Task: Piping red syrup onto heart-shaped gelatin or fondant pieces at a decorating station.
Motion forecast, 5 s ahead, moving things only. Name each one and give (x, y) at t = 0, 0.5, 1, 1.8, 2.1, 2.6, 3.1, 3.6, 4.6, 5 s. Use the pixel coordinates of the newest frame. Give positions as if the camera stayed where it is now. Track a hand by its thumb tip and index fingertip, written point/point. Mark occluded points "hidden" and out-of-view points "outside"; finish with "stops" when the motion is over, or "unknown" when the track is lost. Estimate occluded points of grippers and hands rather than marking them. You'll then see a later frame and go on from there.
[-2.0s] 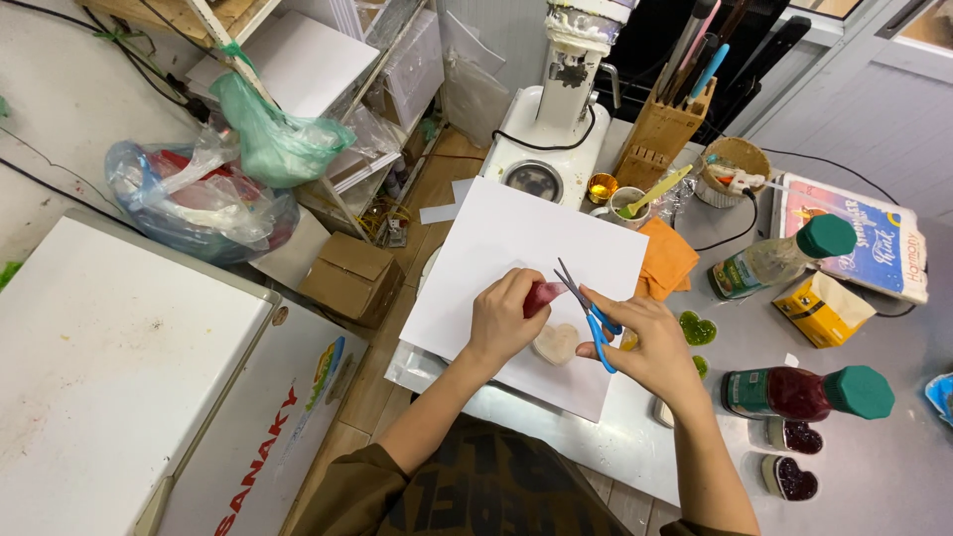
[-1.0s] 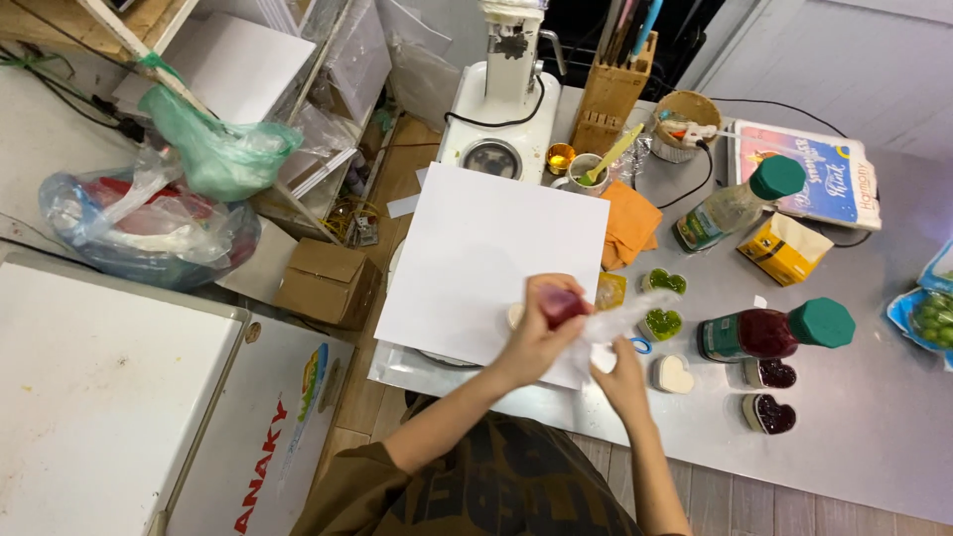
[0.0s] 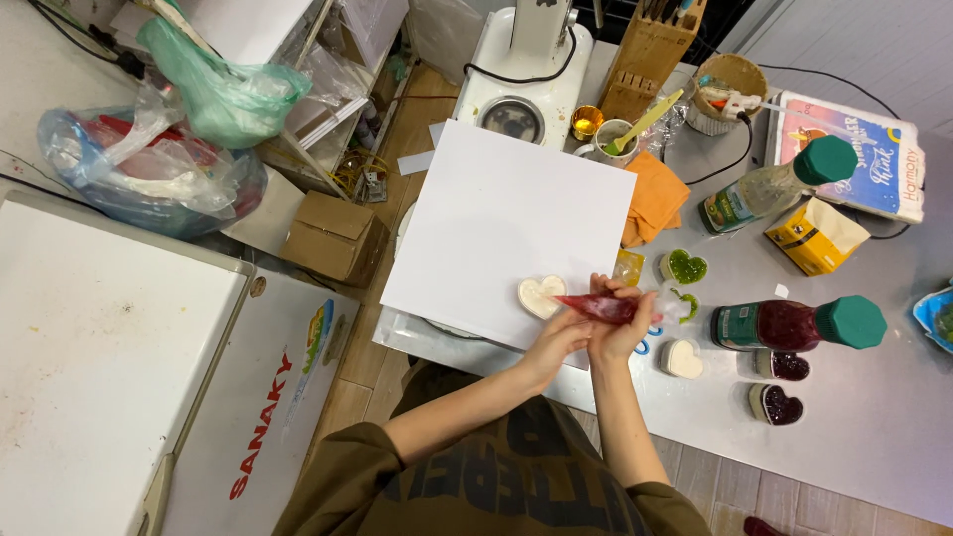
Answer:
piping bag of red syrup: (610, 308) (609, 301) (594, 292) (597, 290) (600, 290) (610, 290) (619, 291) (621, 290) (605, 298) (615, 300)
left hand: (587, 322)/(594, 311) (497, 330)/(498, 323) (555, 333)/(517, 267) (543, 332)/(514, 272) (543, 332)/(516, 272) (545, 331)/(517, 273) (544, 331)/(516, 273) (544, 331)/(517, 272) (544, 329)/(515, 270) (550, 329)/(524, 264)
right hand: (655, 296)/(622, 300) (632, 276)/(615, 291) (600, 270)/(589, 286) (591, 269)/(586, 286) (593, 270)/(589, 287) (604, 267)/(601, 287) (621, 262)/(614, 282) (626, 263)/(620, 283) (608, 271)/(605, 295) (643, 271)/(634, 295)

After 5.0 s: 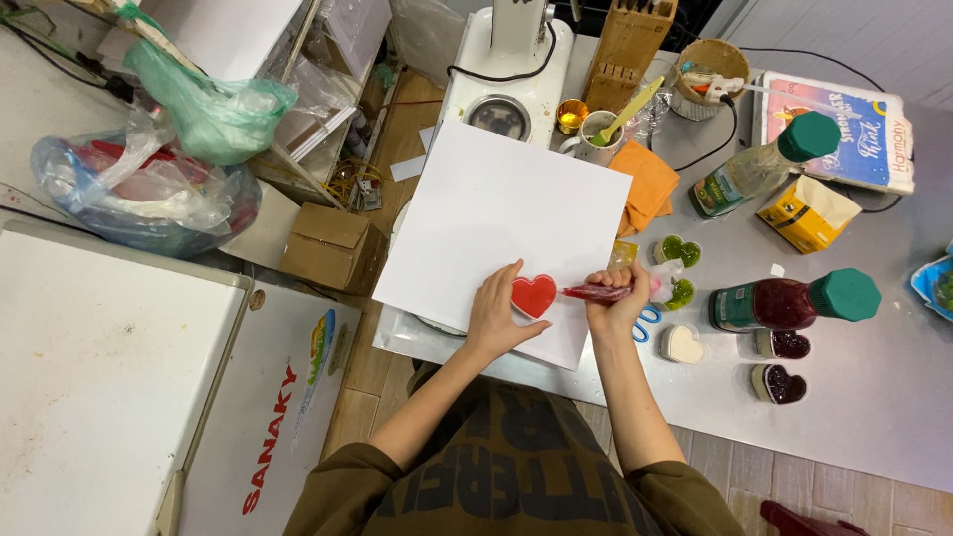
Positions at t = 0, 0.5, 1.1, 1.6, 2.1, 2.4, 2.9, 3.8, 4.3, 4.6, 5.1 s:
piping bag of red syrup: (610, 292) (618, 314) (696, 415) (800, 490) (800, 477) (789, 443) (811, 430) (815, 438) (813, 441) (773, 443) (841, 443)
heart-shaped dessert: (533, 296) (538, 299) (609, 342) (736, 406) (743, 398) (742, 397) stops
heart-shaped dessert: (682, 345) (682, 345) (682, 345) (682, 345) (682, 345) (682, 345) (682, 345) (686, 346) (683, 349) (690, 348) (745, 405)
left hand: (548, 325)/(517, 261) (545, 325)/(541, 263) (602, 371)/(631, 313) (723, 426)/(770, 385) (731, 417)/(774, 382) (731, 417)/(774, 374) (669, 386)/(677, 350) (693, 372)/(713, 327) (686, 370)/(713, 325) (694, 370)/(721, 322) (761, 440)/(798, 369)
right hand: (636, 260)/(629, 286) (653, 288)/(640, 311) (747, 414)/(721, 428) (853, 495)/(821, 502) (850, 481)/(825, 488) (833, 439)/(809, 447) (849, 414)/(824, 427) (843, 418)/(818, 432) (843, 425)/(815, 436) (817, 443)/(794, 451) (914, 438)/(875, 453)

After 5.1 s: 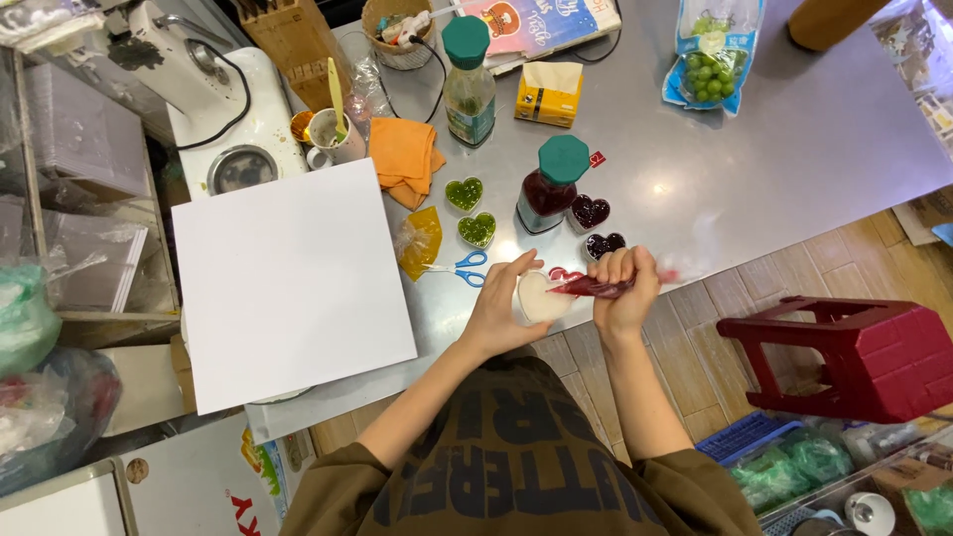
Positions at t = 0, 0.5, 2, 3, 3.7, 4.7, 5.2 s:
piping bag of red syrup: (606, 286) (600, 311) (593, 291) (389, 280) (317, 293) (325, 299) (329, 296)
heart-shaped dessert: (542, 298) (537, 304) (515, 309) (314, 317) hidden hidden hidden
left hand: (548, 325)/(532, 251) (549, 334)/(526, 254) (529, 338)/(499, 262) (325, 336)/(289, 294) (265, 317)/(251, 310) (278, 316)/(271, 311) (288, 312)/(281, 307)
right hand: (646, 248)/(632, 277) (602, 299)/(590, 316) (632, 257)/(609, 290) (408, 231)/(405, 267) (355, 240)/(359, 274) (369, 253)/(357, 279) (367, 253)/(353, 279)

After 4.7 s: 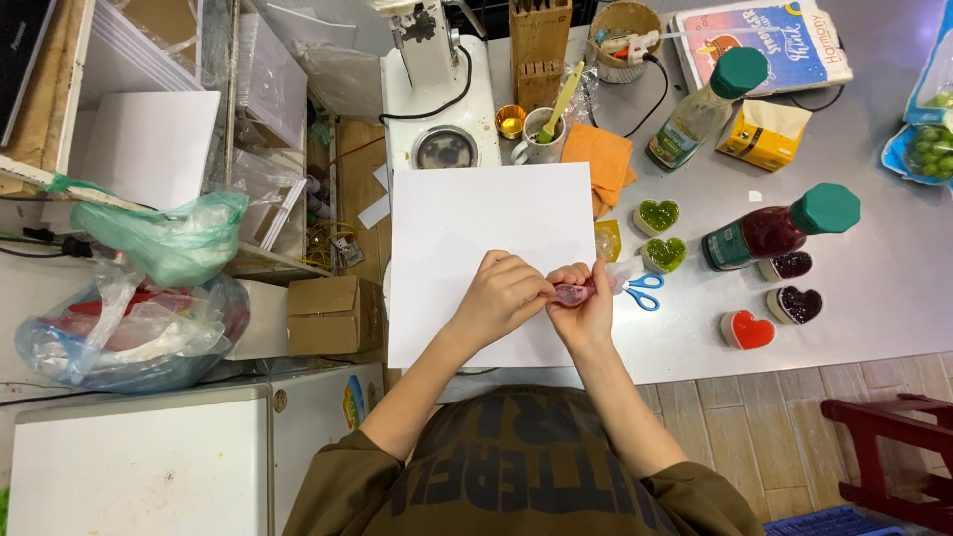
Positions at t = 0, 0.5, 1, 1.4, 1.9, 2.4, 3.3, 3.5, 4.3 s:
piping bag of red syrup: (573, 293) (575, 291) (573, 291) (577, 293) (574, 296) (574, 295) (555, 280) (556, 281) (556, 288)
left hand: (548, 301)/(545, 295) (547, 299)/(544, 293) (551, 301)/(549, 291) (548, 303)/(545, 290) (548, 305)/(547, 294) (550, 307)/(546, 296) (507, 325)/(484, 274) (511, 325)/(489, 274) (521, 319)/(487, 263)
right hand: (605, 257)/(590, 280) (607, 257)/(589, 279) (600, 262)/(571, 265) (610, 264)/(581, 265) (602, 267)/(573, 269) (604, 269)/(577, 279) (552, 260)/(550, 282) (554, 262)/(554, 283) (550, 270)/(550, 291)

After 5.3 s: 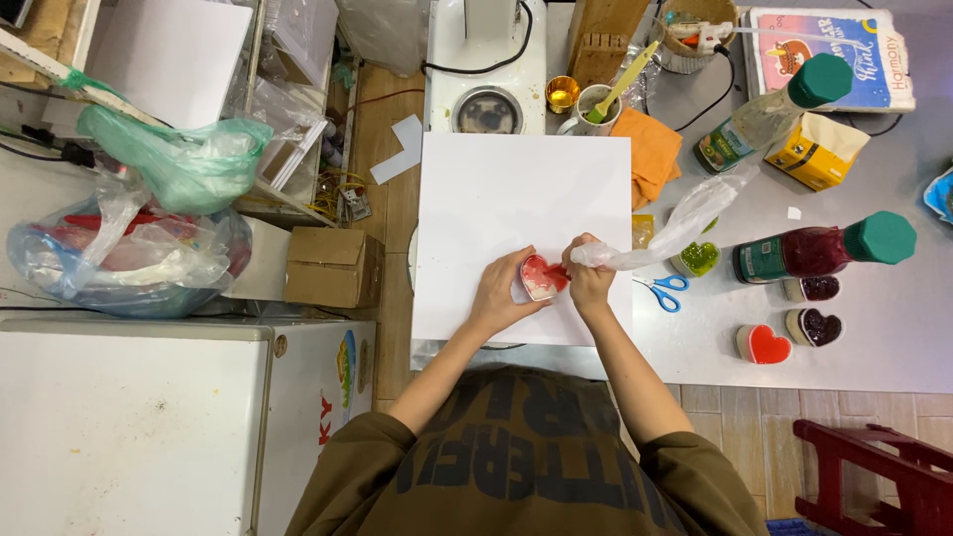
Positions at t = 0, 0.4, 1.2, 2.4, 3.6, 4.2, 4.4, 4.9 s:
left hand: (550, 304)/(531, 249) (554, 280)/(552, 272) (547, 305)/(538, 249) (556, 279)/(555, 272) (533, 278)/(530, 263) (546, 294)/(537, 258) (541, 302)/(527, 260) (540, 301)/(528, 262)

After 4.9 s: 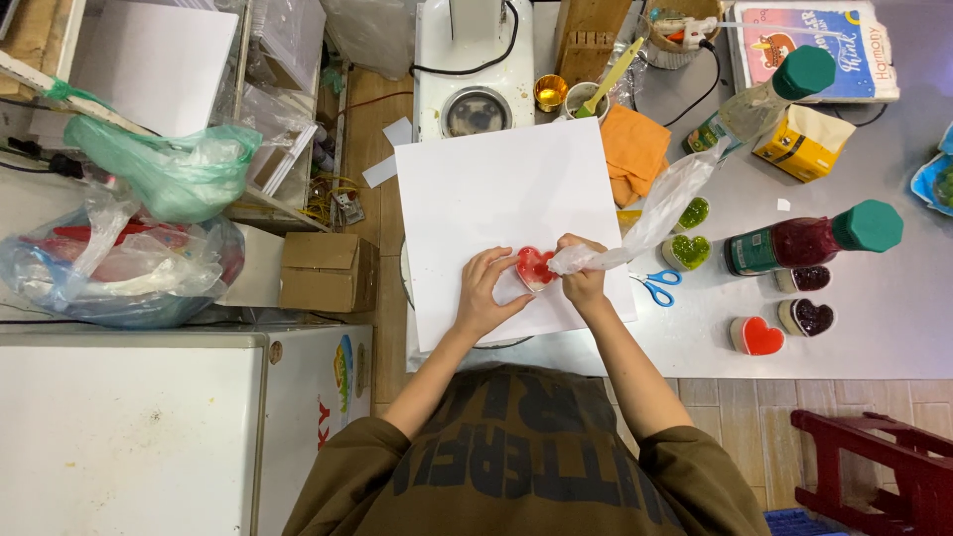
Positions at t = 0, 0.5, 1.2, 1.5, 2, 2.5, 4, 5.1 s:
piping bag of red syrup: (572, 261) (569, 258) (569, 250) (578, 248) (573, 253) (563, 251) (579, 246) (670, 275)
left hand: (531, 298)/(518, 260) (546, 271)/(547, 266) (549, 268)/(547, 264) (535, 277)/(532, 242) (502, 297)/(495, 276) (552, 271)/(545, 256) (500, 291)/(497, 279) (509, 302)/(508, 290)
right hand: (555, 254)/(564, 265) (555, 249)/(558, 261) (559, 247)/(558, 253) (567, 246)/(566, 255) (556, 250)/(566, 260) (555, 243)/(559, 251) (572, 242)/(579, 248) (732, 249)/(686, 275)

